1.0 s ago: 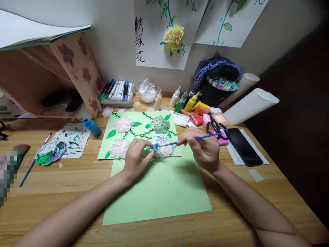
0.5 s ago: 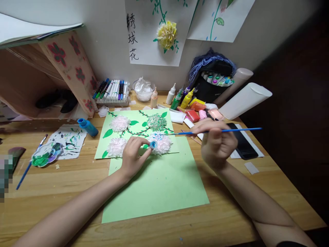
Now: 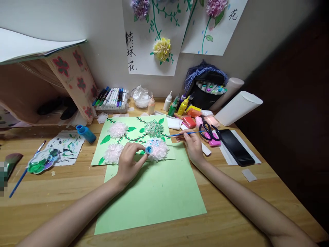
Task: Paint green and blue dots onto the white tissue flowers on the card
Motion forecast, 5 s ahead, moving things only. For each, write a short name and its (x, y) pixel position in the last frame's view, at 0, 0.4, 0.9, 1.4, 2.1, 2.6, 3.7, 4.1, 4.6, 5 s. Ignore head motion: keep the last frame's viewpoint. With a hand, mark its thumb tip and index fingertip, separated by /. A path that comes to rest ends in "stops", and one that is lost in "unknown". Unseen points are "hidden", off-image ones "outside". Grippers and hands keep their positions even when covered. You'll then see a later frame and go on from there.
blue-handled paintbrush: (182, 134) (183, 133) (181, 133) (181, 133) (181, 133) (182, 133) (182, 158) (183, 158) (185, 154) (184, 152)
right hand: (183, 133)/(181, 134) (181, 132)/(178, 133) (180, 132)/(178, 133) (180, 132)/(178, 133) (181, 131)/(179, 133) (182, 131)/(180, 133) (177, 159)/(170, 159) (176, 159)/(169, 158) (178, 156)/(171, 156) (177, 154)/(172, 154)

